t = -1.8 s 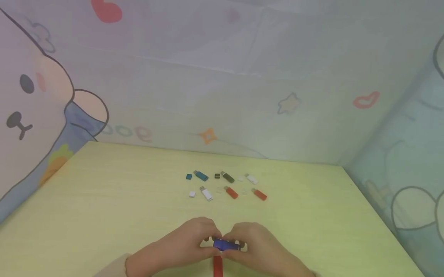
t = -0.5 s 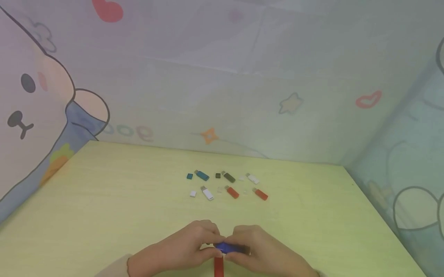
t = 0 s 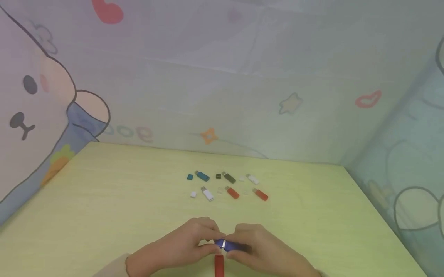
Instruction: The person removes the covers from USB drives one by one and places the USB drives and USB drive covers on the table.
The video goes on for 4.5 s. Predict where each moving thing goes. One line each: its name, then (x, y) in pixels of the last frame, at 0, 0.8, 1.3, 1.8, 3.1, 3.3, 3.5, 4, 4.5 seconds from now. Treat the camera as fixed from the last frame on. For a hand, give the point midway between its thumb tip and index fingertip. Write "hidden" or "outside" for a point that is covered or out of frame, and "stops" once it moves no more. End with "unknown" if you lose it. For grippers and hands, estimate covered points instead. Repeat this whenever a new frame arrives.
dark blue USB drive: (234, 247) (236, 228) (234, 214) (227, 209) (222, 208) stops
dark blue USB cover: (219, 243) (211, 223) (208, 216) (207, 212) (207, 213) stops
left hand: (224, 240) (215, 222) (211, 215) (210, 210) (206, 213) (204, 214) stops
right hand: (222, 246) (227, 225) (225, 211) (221, 206) (218, 207) stops

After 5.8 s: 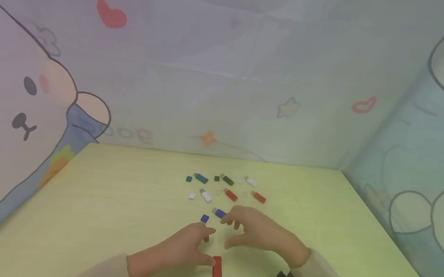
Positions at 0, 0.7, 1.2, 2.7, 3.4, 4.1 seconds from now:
large red USB drive with red cover: (217, 267) (217, 267) (217, 267) (215, 271) (224, 246) (229, 241)
left hand: (213, 241) (212, 263) unknown
right hand: (223, 228) (216, 255) (214, 260) (220, 263) (225, 244) (229, 240)

